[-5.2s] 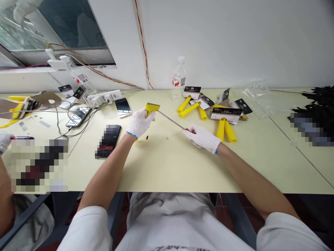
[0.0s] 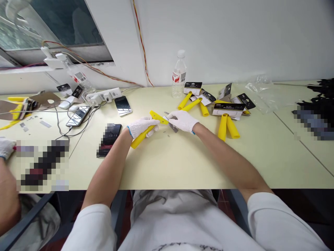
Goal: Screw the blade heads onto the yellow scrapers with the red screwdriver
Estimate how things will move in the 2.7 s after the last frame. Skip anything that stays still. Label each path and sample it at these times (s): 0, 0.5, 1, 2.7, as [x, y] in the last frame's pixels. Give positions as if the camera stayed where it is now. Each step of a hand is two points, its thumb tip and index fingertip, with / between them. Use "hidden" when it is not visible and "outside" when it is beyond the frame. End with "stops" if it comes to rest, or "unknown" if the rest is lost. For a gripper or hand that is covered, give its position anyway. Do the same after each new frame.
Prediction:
yellow scraper handle: hidden [141, 130] [139, 129] [138, 103]
flat metal scraper blade: [172, 125] [167, 109] [163, 118] [163, 118]
right hand: [164, 122]/[166, 116] [170, 110]/[168, 113] [154, 111]/[157, 115] unknown

